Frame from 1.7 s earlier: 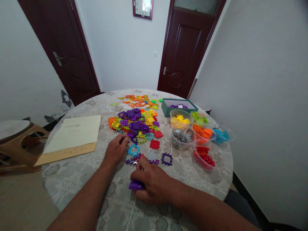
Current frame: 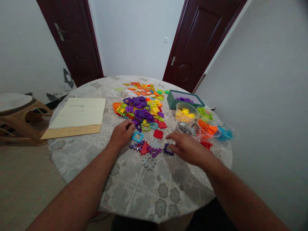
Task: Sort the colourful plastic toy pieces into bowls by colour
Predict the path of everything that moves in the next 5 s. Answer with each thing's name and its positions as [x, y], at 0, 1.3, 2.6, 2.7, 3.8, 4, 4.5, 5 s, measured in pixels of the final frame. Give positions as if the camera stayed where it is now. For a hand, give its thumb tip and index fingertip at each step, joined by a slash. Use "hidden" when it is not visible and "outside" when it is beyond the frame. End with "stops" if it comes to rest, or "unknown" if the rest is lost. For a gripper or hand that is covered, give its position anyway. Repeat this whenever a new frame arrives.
dark purple square frame: [168, 149] [155, 153] [141, 143] [141, 143] [184, 94] hidden hidden hidden
purple triangle piece: [154, 152] [154, 156] [142, 149] [142, 149] [181, 97] hidden hidden hidden
purple triangle piece: [137, 147] [137, 147] [138, 145] [138, 145] [181, 97] hidden hidden hidden
right hand: [171, 145]/[165, 140] [157, 157]/[154, 150] [144, 147]/[141, 143] [145, 147]/[140, 142] [183, 96]/[185, 93] [187, 94]/[189, 90] [158, 135]/[154, 131] [144, 153]/[142, 143]

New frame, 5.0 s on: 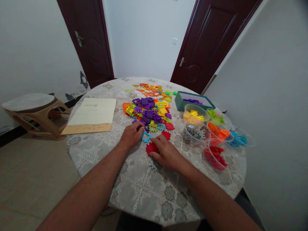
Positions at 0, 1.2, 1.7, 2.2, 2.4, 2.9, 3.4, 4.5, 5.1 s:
red square tile: [152, 149] [164, 132] [164, 131] [167, 142] [167, 142] [188, 137] [229, 158] stops
red gear: [166, 135] [164, 130] [164, 130] [168, 141] [168, 141] [188, 137] [226, 154] hidden hidden
red gear: [169, 126] [166, 126] [165, 127] [168, 139] [168, 140] [187, 135] [226, 154] hidden hidden
grey gear: [161, 149] [161, 149] [161, 149] [161, 149] [161, 149] [161, 149] [161, 149] [164, 151] [158, 166]
right hand: [151, 153]/[149, 143] [166, 133]/[165, 132] [165, 132]/[166, 130] [170, 143]/[171, 144] [170, 143]/[172, 144] [191, 141]/[190, 135] [239, 154]/[239, 143] [164, 157]/[161, 146] [160, 173]/[163, 171]

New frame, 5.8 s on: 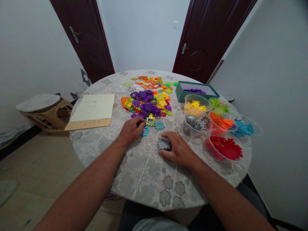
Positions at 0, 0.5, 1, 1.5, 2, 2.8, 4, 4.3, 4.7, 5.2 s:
grey gear: [164, 144] [163, 142] [168, 136] [174, 131] [172, 133] [193, 120] hidden hidden hidden hidden
grey window tile: [164, 145] [163, 144] [166, 137] [171, 132] [170, 135] [192, 121] hidden hidden hidden hidden
blue-grey perforated gear: [159, 125] [159, 125] [160, 126] [168, 126] [170, 133] [192, 119] hidden hidden hidden hidden
lime green perforated gear: hidden hidden hidden hidden hidden hidden hidden hidden [149, 119] [163, 126]
orange toothed frame: [125, 102] [125, 102] [125, 102] [125, 102] [125, 102] [125, 102] [126, 100] [130, 104] [135, 109] [142, 118]
purple triple tube: hidden hidden hidden hidden hidden hidden hidden hidden [147, 135] [163, 149]
left hand: [143, 124]/[145, 123] [144, 127]/[147, 124] [159, 129]/[162, 123] [167, 132]/[168, 117] [170, 140]/[169, 131] [134, 118]/[135, 113] [132, 98]/[128, 99] [136, 104]/[133, 106] [144, 117]/[139, 116] [161, 130]/[157, 120]
right hand: [163, 151]/[161, 138] [165, 149]/[160, 136] [168, 142]/[166, 127] [176, 126]/[172, 125] [170, 136]/[169, 134] [201, 119]/[199, 116] [168, 146]/[163, 147] [167, 144]/[163, 144] [166, 142]/[161, 136] [172, 139]/[169, 131]

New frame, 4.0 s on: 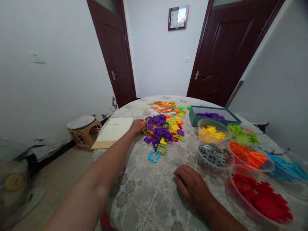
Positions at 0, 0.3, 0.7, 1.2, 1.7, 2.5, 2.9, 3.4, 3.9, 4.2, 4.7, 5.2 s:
lime green perforated gear: hidden hidden [161, 143] [175, 153] [176, 164] [179, 158] [176, 161] [173, 167] [172, 170] [173, 169] [185, 164] [186, 165]
lime green window tile: hidden hidden hidden [172, 149] hidden hidden hidden hidden [177, 163] [181, 164] [188, 162] [187, 162]
orange toothed frame: [142, 123] [145, 126] [149, 132] [155, 141] stops
purple triple tube: hidden hidden [158, 160] [174, 181] [174, 181] [173, 167] [169, 168] hidden hidden hidden hidden hidden
left hand: [147, 122]/[145, 122] [151, 127]/[148, 128] [156, 140]/[153, 139] [172, 157]/[169, 145] [162, 169]/[163, 154] [172, 173]/[171, 157] [170, 173]/[168, 163] [164, 165]/[167, 158] [174, 180]/[171, 163] [174, 180]/[170, 161] [178, 180]/[175, 162] [167, 166]/[171, 164]
right hand: [180, 179]/[174, 178] [179, 175]/[174, 174] [178, 173]/[172, 164] [185, 169]/[182, 159] [188, 169]/[183, 162] [184, 170]/[182, 157] [183, 172]/[178, 158] [179, 176]/[174, 162] [183, 165]/[180, 170] [188, 161]/[186, 167] [187, 165]/[185, 157] [190, 169]/[187, 164]

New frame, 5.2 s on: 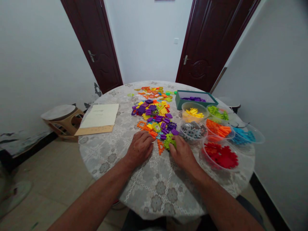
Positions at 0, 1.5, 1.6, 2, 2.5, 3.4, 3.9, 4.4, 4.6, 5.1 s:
lime green square frame: hidden hidden hidden [172, 139] [172, 139] [171, 141] [172, 140] [162, 147] [164, 147] [238, 108]
lime green perforated gear: [168, 142] [166, 140] [172, 137] [198, 131] hidden hidden hidden hidden hidden hidden
lime green window tile: [170, 139] [168, 140] [174, 137] [201, 130] hidden hidden hidden hidden hidden hidden
lime green spoked gear: hidden hidden hidden [137, 143] [134, 145] [136, 145] [136, 144] [153, 147] [163, 147] [238, 109]
left hand: [152, 144]/[156, 142] [151, 143]/[155, 139] [146, 139]/[148, 135] [140, 136]/[141, 132] [127, 146]/[126, 138] [132, 152]/[134, 145] [136, 150]/[135, 139] [154, 152]/[153, 142] [160, 154]/[161, 143] [127, 126]/[125, 125]
right hand: [172, 145]/[170, 141] [167, 143]/[164, 138] [172, 141]/[170, 136] [201, 133]/[197, 129] unknown

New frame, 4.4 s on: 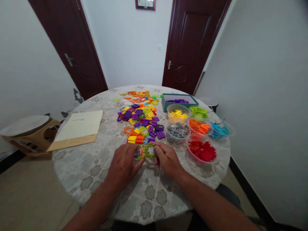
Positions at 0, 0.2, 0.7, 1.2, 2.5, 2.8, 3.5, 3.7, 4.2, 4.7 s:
lime green square frame: [150, 151] [152, 151] [214, 107] hidden hidden hidden hidden hidden hidden hidden
lime green spoked gear: [141, 153] [150, 151] [214, 109] hidden hidden hidden hidden hidden hidden hidden
purple triple tube: [130, 145] [130, 145] [130, 145] [130, 145] [130, 145] [130, 145] [131, 150] [131, 151] [132, 155] [136, 154]
left hand: [142, 158]/[140, 147] [148, 159]/[148, 147] [113, 134]/[111, 133] [112, 134]/[111, 135] [114, 136]/[113, 136] [117, 137]/[117, 137] [132, 146]/[134, 138] [133, 147]/[135, 140] [140, 163]/[138, 148] [142, 164]/[138, 150]
right hand: [154, 147]/[149, 147] [154, 150]/[151, 145] [216, 107]/[217, 105] [206, 111]/[206, 107] [210, 110]/[206, 106] [210, 107]/[208, 101] [157, 148]/[153, 139] [155, 147]/[153, 138] [152, 150]/[149, 140] [157, 148]/[152, 141]

